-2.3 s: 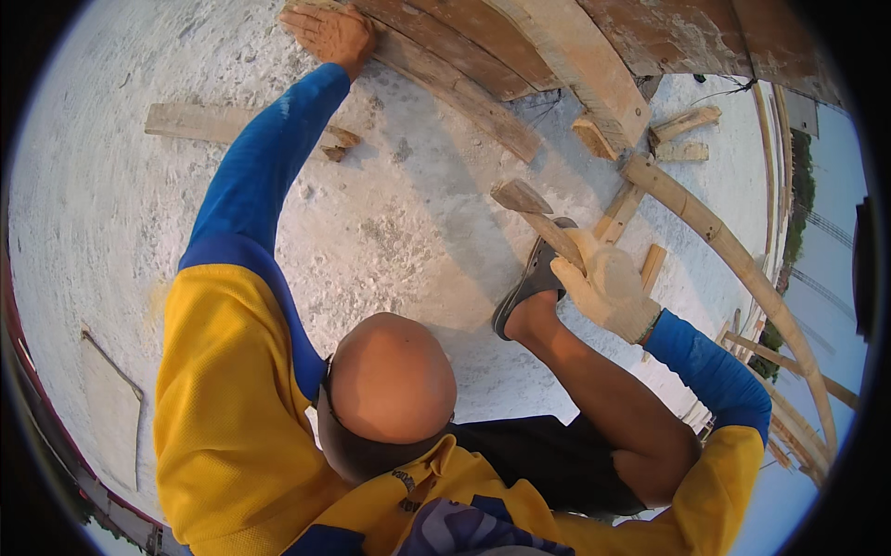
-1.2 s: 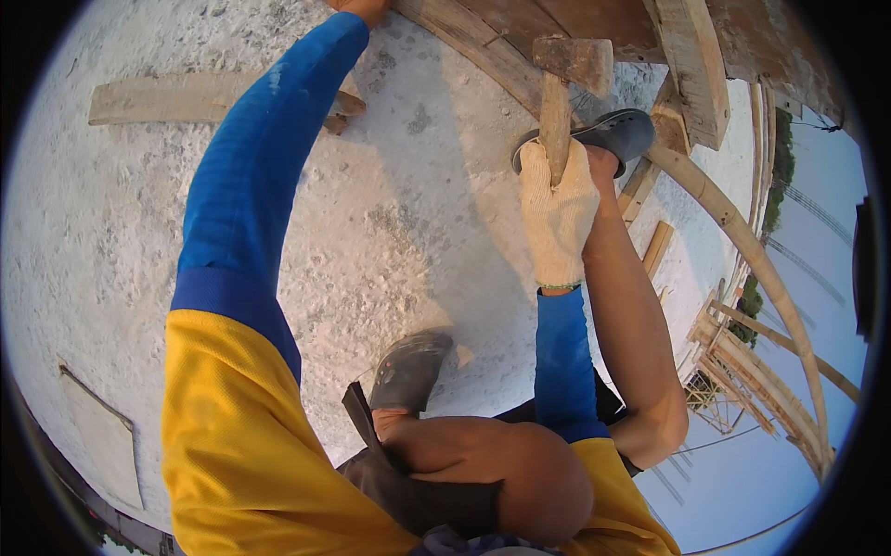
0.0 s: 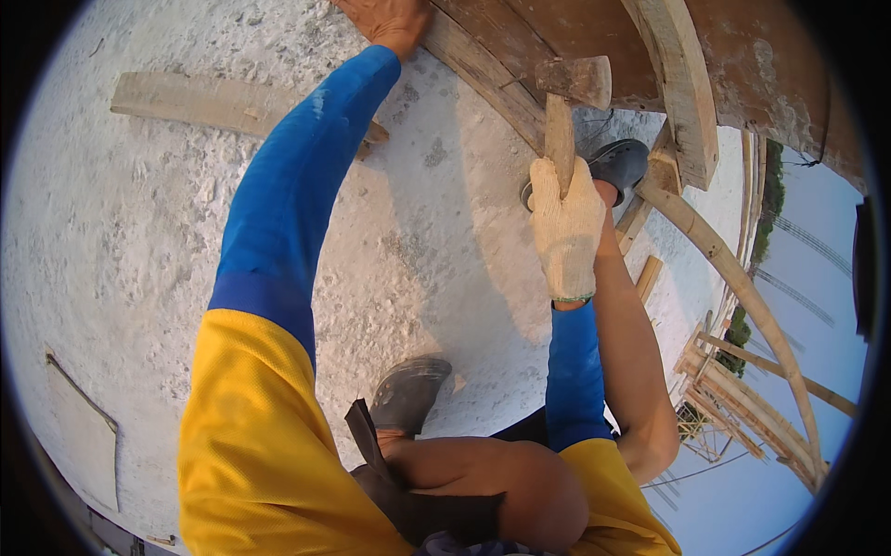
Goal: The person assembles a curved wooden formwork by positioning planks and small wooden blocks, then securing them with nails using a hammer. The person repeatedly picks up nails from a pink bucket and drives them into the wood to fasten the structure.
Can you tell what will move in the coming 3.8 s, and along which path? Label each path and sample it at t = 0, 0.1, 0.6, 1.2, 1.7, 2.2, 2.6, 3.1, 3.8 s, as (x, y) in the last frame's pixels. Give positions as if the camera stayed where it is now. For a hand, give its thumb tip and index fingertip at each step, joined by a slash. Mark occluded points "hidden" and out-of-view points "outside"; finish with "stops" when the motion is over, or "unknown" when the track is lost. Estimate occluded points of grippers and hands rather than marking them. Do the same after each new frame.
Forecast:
hatchet with wooden handle: (558, 118) (593, 120) (670, 132) (546, 113) (541, 127) (554, 109) (545, 114) (574, 117) (583, 138)
right hand: (535, 177)/(553, 173) (551, 184)/(569, 176) (583, 181)/(596, 159) (544, 164)/(560, 161) (531, 179)/(542, 173) (562, 151)/(555, 150) (542, 152)/(554, 149) (553, 164)/(565, 163) (563, 154)/(571, 152)

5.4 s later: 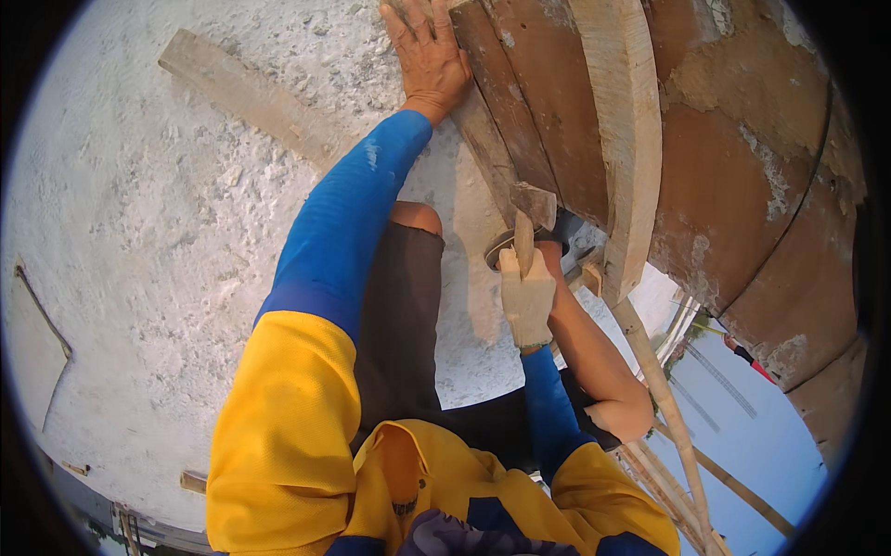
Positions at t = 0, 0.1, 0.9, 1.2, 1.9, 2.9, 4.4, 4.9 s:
hatchet with wooden handle: (523, 231) (529, 233) (530, 229) (527, 209) (573, 246) (511, 213) (556, 228) (524, 224)
left hand: (455, 52)/outside (455, 52)/outside (452, 43)/outside (451, 39)/outside (455, 42)/outside (450, 36)/outside stops
right hand: (505, 248)/(517, 253) (509, 254)/(520, 259) (510, 245)/(516, 245) (505, 237)/(502, 241) (529, 252)/(527, 248) (492, 242)/(489, 242) (511, 250)/(516, 247) (489, 246)/(495, 247)

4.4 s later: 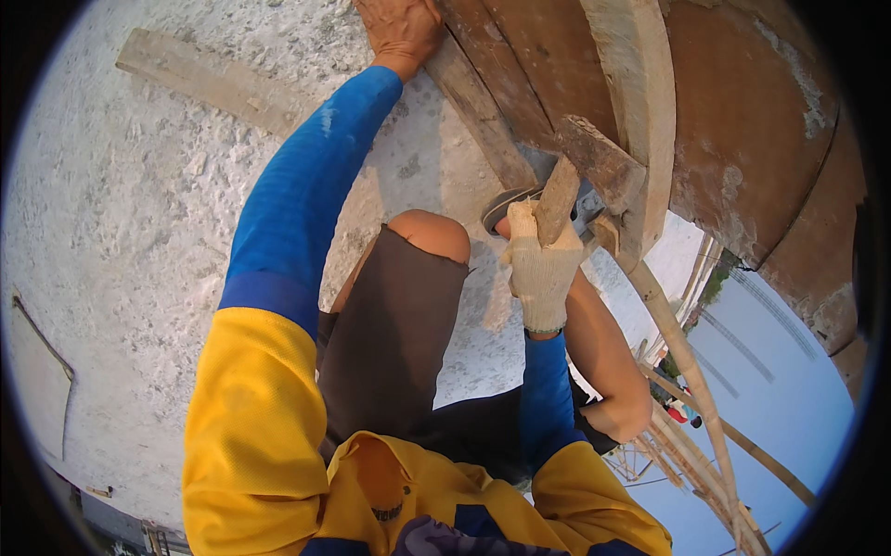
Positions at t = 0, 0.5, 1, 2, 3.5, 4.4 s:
hatchet with wooden handle: (560, 189) (524, 189) (548, 181) (503, 184) (581, 227) (502, 168)
right hand: (513, 218)/(517, 214) (487, 217)/(495, 217) (497, 196)/(502, 202) (485, 220)/(489, 227) (510, 212)/(514, 213) (492, 203)/(494, 208)

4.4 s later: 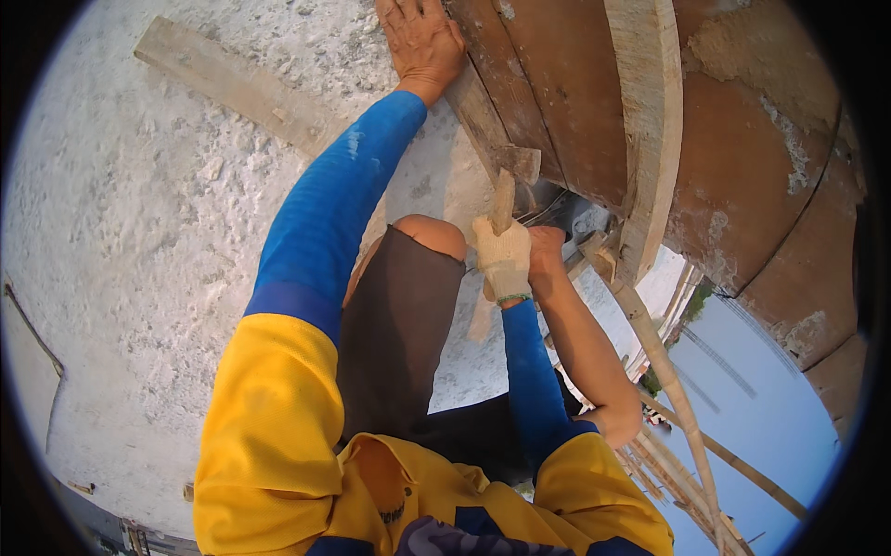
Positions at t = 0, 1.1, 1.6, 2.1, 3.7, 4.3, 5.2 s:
hatchet with wooden handle: (504, 192) (598, 233) (548, 210) (541, 229) (564, 420) (511, 391) (519, 299)
left hand: (438, 11)/outside (442, 19)/outside (443, 16)/outside (439, 17)/outside (439, 74)/(442, 32) (394, 374)/(360, 318) (374, 112)/(374, 101)
right hand: (493, 224)/(494, 229) (500, 242)/(503, 234) (501, 232)/(504, 232) (506, 257)/(514, 256) (582, 448)/(594, 436) (541, 401)/(549, 381) (556, 314)/(564, 299)

